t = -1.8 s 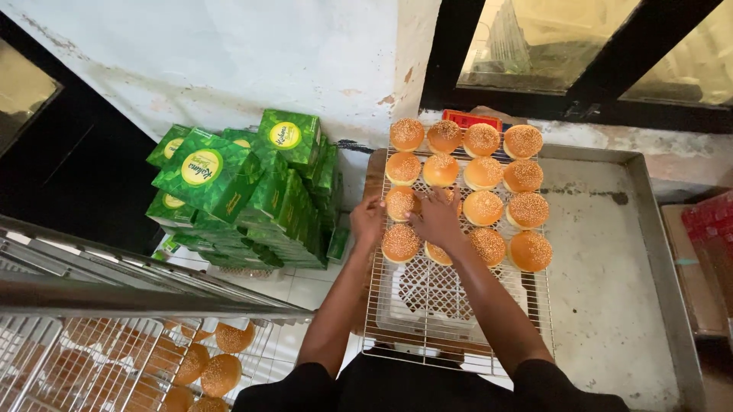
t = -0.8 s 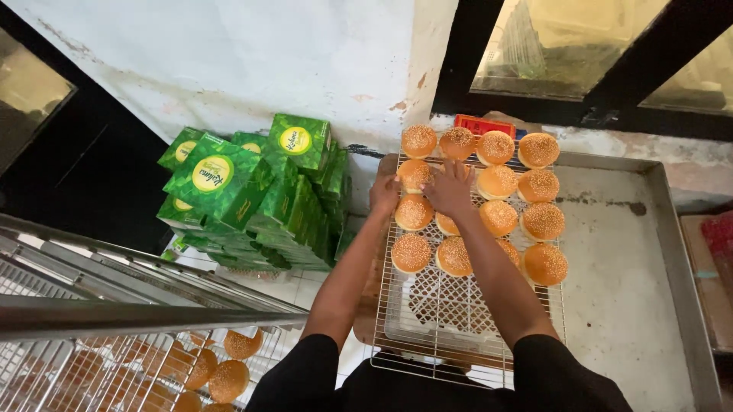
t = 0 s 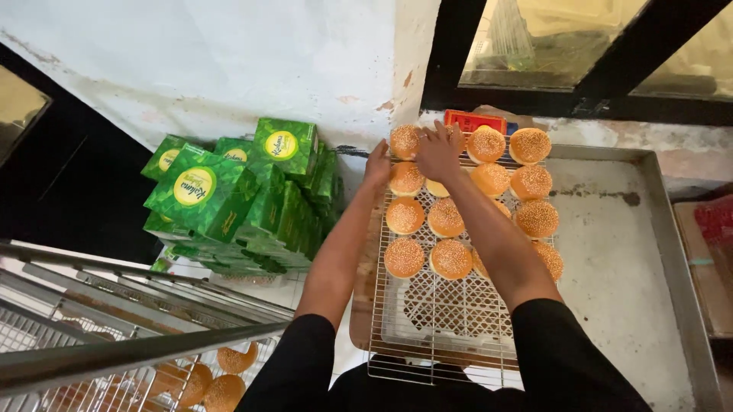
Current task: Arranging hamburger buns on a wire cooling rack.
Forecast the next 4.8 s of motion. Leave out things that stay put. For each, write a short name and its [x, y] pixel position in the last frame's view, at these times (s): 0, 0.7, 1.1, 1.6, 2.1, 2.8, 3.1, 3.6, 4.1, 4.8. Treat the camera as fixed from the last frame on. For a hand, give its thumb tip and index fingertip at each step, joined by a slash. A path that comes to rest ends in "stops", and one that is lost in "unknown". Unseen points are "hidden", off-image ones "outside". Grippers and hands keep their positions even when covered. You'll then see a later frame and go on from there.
sesame hamburger bun: [529, 145] [529, 145] [529, 145] [529, 145] [529, 145] [516, 152] stops
left hand: [387, 159]/[385, 139] [408, 152]/[407, 135] [438, 166]/[439, 146] [455, 165]/[465, 141] [483, 162]/[479, 140] [502, 159]/[510, 141] [500, 158]/[492, 143] [494, 192]/[482, 170] [516, 207]/[495, 189] [521, 242]/[507, 214]
right hand: [414, 154]/[419, 128] [438, 147]/[455, 120] [446, 168]/[458, 130] [470, 170]/[496, 149] [495, 156]/[509, 132] [529, 157]/[538, 141] [530, 163]/[543, 156] [514, 197]/[538, 174] [524, 197]/[549, 177] [533, 230]/[537, 211]

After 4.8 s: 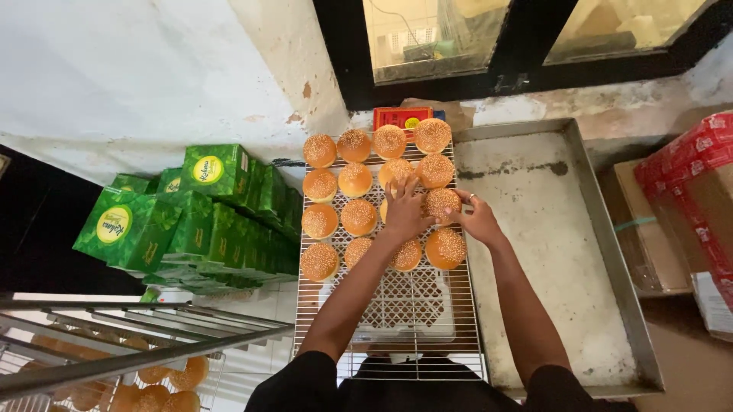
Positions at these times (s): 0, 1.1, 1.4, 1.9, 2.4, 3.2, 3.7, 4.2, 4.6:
sesame hamburger bun: [407, 254] [407, 254] [407, 254] [407, 254] [396, 253] [388, 251] stops
left hand: [437, 223]/[423, 199] [438, 274]/[424, 240] [425, 274]/[394, 234] [393, 279]/[376, 244] [394, 274]/[376, 246] [361, 274]/[353, 245] [360, 284]/[338, 237] [325, 277]/[295, 242] [321, 278]/[292, 241]
right hand: [446, 210]/[454, 190] [442, 271]/[448, 235] [440, 270]/[462, 224] [409, 279]/[414, 241] [403, 274]/[409, 240] [396, 276]/[386, 242] [372, 281]/[376, 239] [350, 281]/[359, 238] [347, 277]/[358, 235]

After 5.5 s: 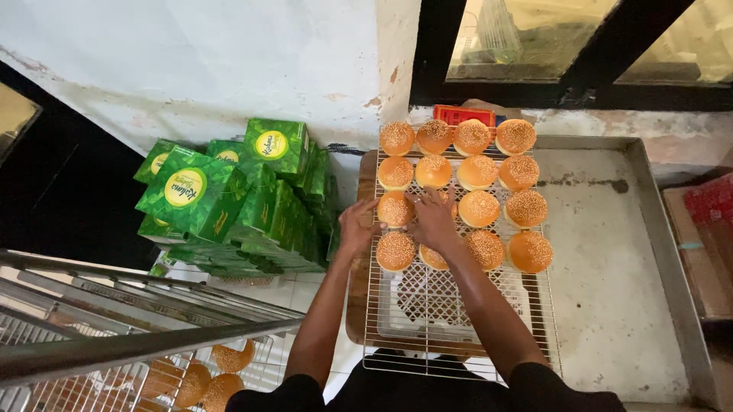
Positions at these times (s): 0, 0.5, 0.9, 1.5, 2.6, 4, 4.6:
left hand: [388, 228]/[378, 201] [388, 226]/[378, 200] [401, 217]/[392, 201] [427, 226]/[425, 199] [475, 223]/[469, 205] [521, 225]/[512, 205] [515, 271]/[500, 242]
right hand: [406, 232]/[407, 193] [402, 231]/[406, 192] [433, 221]/[448, 188] [433, 228]/[446, 194] [476, 226]/[495, 196] [526, 214]/[548, 198] [524, 252]/[544, 236]

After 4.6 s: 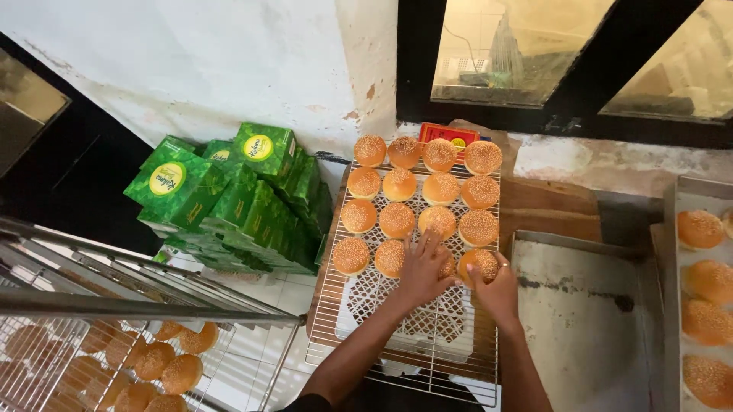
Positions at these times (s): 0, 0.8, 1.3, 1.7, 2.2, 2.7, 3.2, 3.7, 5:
left hand: [459, 284]/[449, 254] [463, 289]/[456, 260] [463, 289]/[452, 256] [432, 286]/[427, 258] [433, 287]/[426, 256] [368, 274]/[349, 250] [359, 275]/[340, 247] [359, 273]/[342, 246] [425, 286]/[428, 247]
right hand: [469, 265]/[496, 253] [457, 289]/[495, 252] [457, 294]/[499, 250] [440, 293]/[456, 253] [431, 288]/[444, 251] [403, 289]/[417, 249] [391, 283]/[403, 245] [391, 282]/[405, 246] [425, 280]/[448, 247]

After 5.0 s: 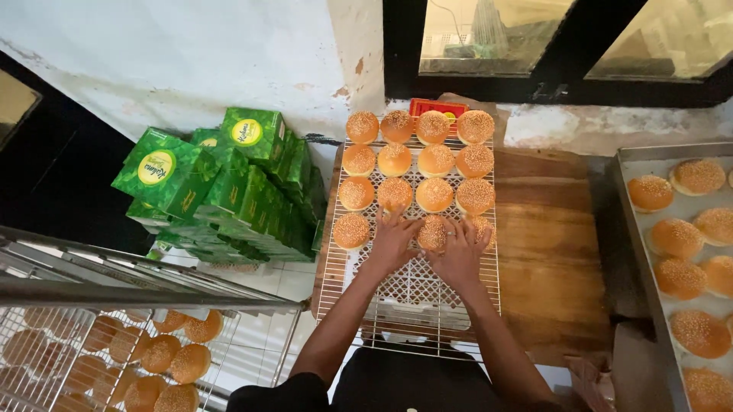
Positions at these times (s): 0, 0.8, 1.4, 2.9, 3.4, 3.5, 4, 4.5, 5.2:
left hand: [423, 257]/[425, 219] [444, 258]/[441, 221] [475, 265]/[466, 223] [471, 256]/[465, 220] [469, 247]/[462, 227] [465, 245]/[462, 229] [469, 242]/[459, 231] [469, 247]/[460, 249] [438, 256]/[434, 237]
right hand: [423, 252]/[444, 217] [447, 258]/[481, 220] [462, 256]/[492, 223] [468, 256]/[497, 219] [471, 258]/[499, 221] [471, 258]/[499, 221] [474, 261]/[499, 224] [476, 273]/[504, 238] [462, 262]/[496, 233]

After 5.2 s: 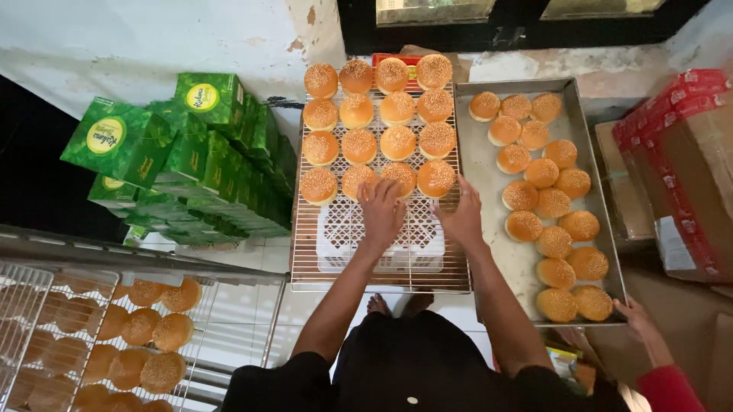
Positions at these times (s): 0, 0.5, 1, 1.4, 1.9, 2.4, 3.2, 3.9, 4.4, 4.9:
sesame hamburger bun: [523, 225] [523, 225] [523, 225] [523, 225] [523, 225] [524, 226] [517, 227] [522, 209] [459, 215] [451, 217]
left hand: [405, 202]/[400, 183] [403, 203]/[399, 185] [430, 210]/[425, 191] [460, 220]/[454, 220] [532, 235]/[523, 207] [512, 246]/[512, 207] [520, 247]/[502, 214] [519, 233]/[498, 207] [456, 237]/[434, 216] [449, 237]/[428, 216]
right hand: [429, 207]/[460, 176] [428, 201]/[460, 169] [446, 216]/[465, 187] [479, 223]/[480, 206] [558, 214]/[567, 200] [538, 233]/[543, 215] [521, 247]/[532, 215] [522, 234]/[541, 195] [464, 238]/[476, 201] [457, 239]/[470, 203]

